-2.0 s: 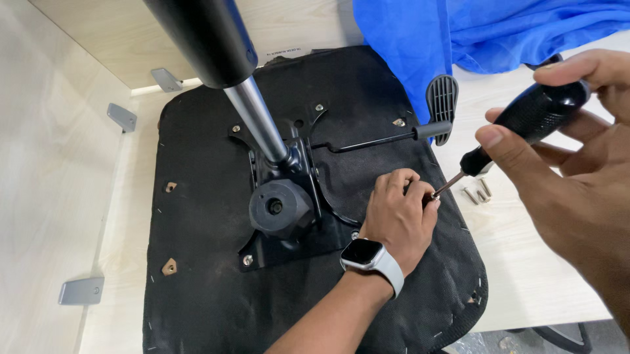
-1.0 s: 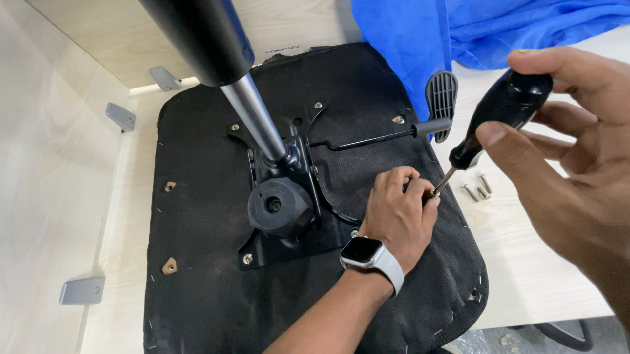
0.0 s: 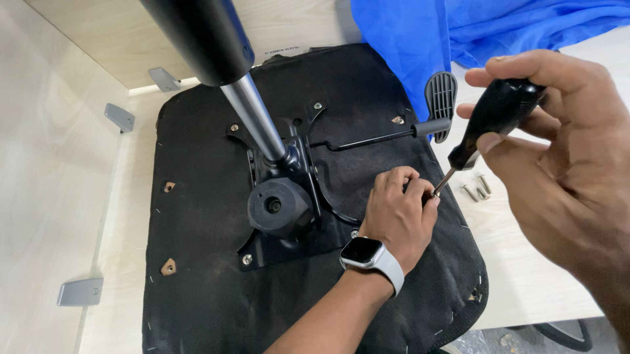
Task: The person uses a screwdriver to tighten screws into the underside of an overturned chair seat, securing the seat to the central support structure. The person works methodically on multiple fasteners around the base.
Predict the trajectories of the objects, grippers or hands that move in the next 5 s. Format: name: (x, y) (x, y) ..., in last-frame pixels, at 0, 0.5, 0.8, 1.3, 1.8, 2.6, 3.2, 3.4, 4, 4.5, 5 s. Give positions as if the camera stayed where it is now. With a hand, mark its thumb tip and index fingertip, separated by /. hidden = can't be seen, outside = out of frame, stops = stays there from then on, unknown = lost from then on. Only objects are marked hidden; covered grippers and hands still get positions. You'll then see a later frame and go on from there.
black-handled screwdriver: (484, 128) (493, 126) (507, 122) (491, 121) (498, 120) (496, 125) (500, 124) (507, 125) (500, 123) (505, 123) (471, 135)
right hand: (492, 135)/(509, 69) (487, 131)/(524, 69) (532, 117)/(539, 62) (470, 129)/(497, 64) (485, 127)/(528, 63) (478, 132)/(517, 63) (516, 124)/(535, 65) (484, 126)/(535, 64) (502, 120)/(532, 64) (508, 122)/(537, 70) (446, 152)/(463, 109)

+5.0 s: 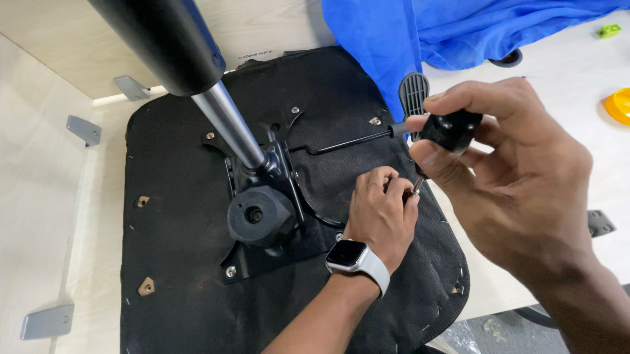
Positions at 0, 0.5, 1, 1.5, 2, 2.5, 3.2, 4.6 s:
black-handled screwdriver: (445, 138) (458, 120) (464, 126) (473, 116) (465, 117) (480, 115) (463, 126) (494, 119)
right hand: (422, 156)/(436, 113) (482, 126)/(474, 68) (430, 133)/(494, 69) (495, 119)/(496, 53) (451, 148)/(492, 52) (455, 137)/(503, 57) (435, 148)/(462, 85) (470, 135)/(531, 63)

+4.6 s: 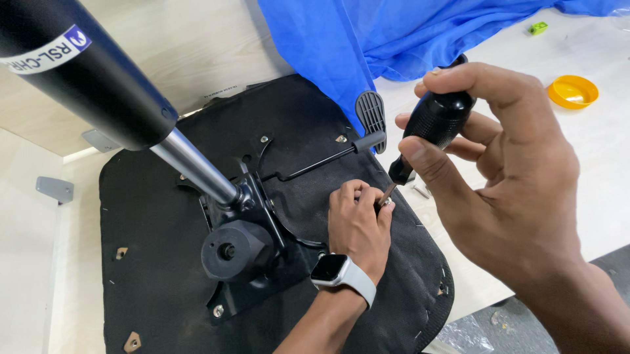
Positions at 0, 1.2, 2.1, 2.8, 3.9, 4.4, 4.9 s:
black-handled screwdriver: (426, 133) (436, 138) (438, 140) (431, 140) (423, 136) (421, 140) (412, 138)
right hand: (409, 149)/(446, 82) (421, 145)/(452, 90) (424, 149)/(457, 89) (420, 158)/(446, 89) (413, 147)/(443, 83) (405, 144)/(434, 87) (415, 138)/(424, 86)

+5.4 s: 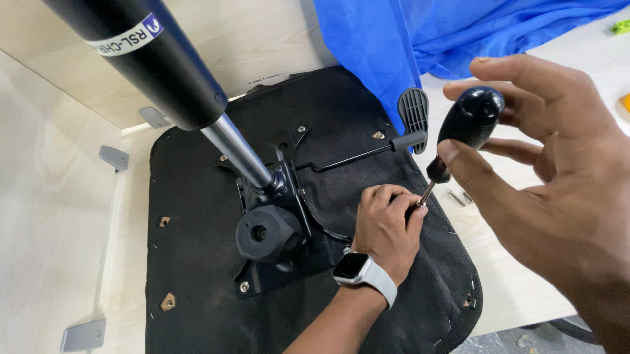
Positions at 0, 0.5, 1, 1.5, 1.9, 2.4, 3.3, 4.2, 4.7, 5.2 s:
black-handled screwdriver: (461, 135) (459, 138) (457, 141) (457, 137) (470, 141) (466, 135) (473, 138) (464, 142) (472, 132) (462, 131)
right hand: (454, 153)/(488, 72) (442, 156)/(468, 97) (482, 145)/(468, 89) (456, 152)/(468, 81) (448, 145)/(474, 97) (490, 146)/(482, 85) (451, 152)/(489, 99) (440, 163)/(455, 97) (477, 143)/(489, 78) (452, 159)/(480, 74)

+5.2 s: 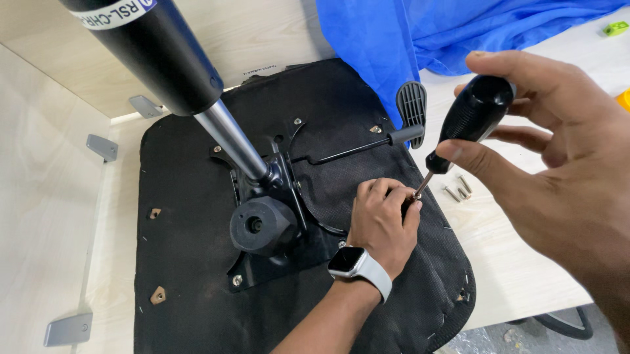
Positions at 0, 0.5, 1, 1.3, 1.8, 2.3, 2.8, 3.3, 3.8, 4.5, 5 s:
black-handled screwdriver: (463, 125) (469, 115) (462, 120) (458, 131) (477, 125) (461, 128) (471, 128) (479, 133) (475, 126) (481, 132) (529, 157)
silver screw: (414, 198) (414, 198) (415, 198) (415, 198) (415, 198) (414, 198) (414, 200) (415, 201) (419, 203) (416, 196) (407, 184)
left hand: (419, 203)/(411, 197) (419, 203)/(413, 196) (420, 203)/(413, 196) (420, 203)/(414, 197) (419, 202)/(412, 197) (420, 203)/(412, 196) (421, 204)/(412, 197) (421, 204)/(413, 199) (420, 207)/(415, 199) (421, 201)/(415, 193) (403, 188)/(405, 178)
right hand: (451, 153)/(484, 66) (456, 137)/(505, 50) (475, 136)/(493, 58) (434, 156)/(474, 79) (492, 133)/(503, 64) (447, 154)/(468, 77) (474, 154)/(491, 84) (442, 155)/(484, 83) (468, 146)/(507, 66) (455, 136)/(484, 82) (562, 95)/(585, 66)

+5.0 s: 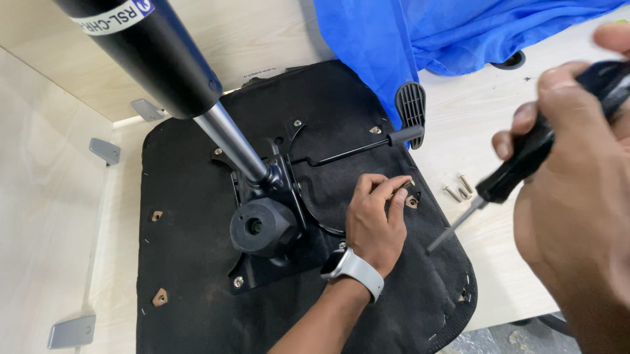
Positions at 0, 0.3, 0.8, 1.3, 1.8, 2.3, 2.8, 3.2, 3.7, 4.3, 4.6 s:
black-handled screwdriver: (527, 157) (477, 170) (462, 187) (492, 188) (496, 188) (477, 168) (420, 144) (430, 146) (468, 168) (465, 196) (480, 182)
silver screw: (407, 185) (410, 187) (414, 189) (446, 181) (462, 183) (442, 171) (422, 159) (407, 149) (443, 172) (441, 204) (444, 200)
left hand: (403, 189)/(405, 180) (405, 191)/(411, 182) (413, 193)/(420, 187) (417, 195)/(411, 173) (428, 200)/(404, 169) (424, 202)/(402, 173) (418, 203)/(400, 174) (416, 204)/(397, 175) (413, 205)/(391, 177) stops
right hand: (558, 96)/(580, 66) (431, 163)/(434, 167) (422, 188)/(435, 195) (458, 191)/(464, 196) (469, 193)/(480, 199) (447, 174)/(461, 175) (402, 156)/(410, 144) (410, 158)/(422, 153) (450, 184)/(461, 181) (450, 219)/(465, 213) (458, 204)/(473, 193)

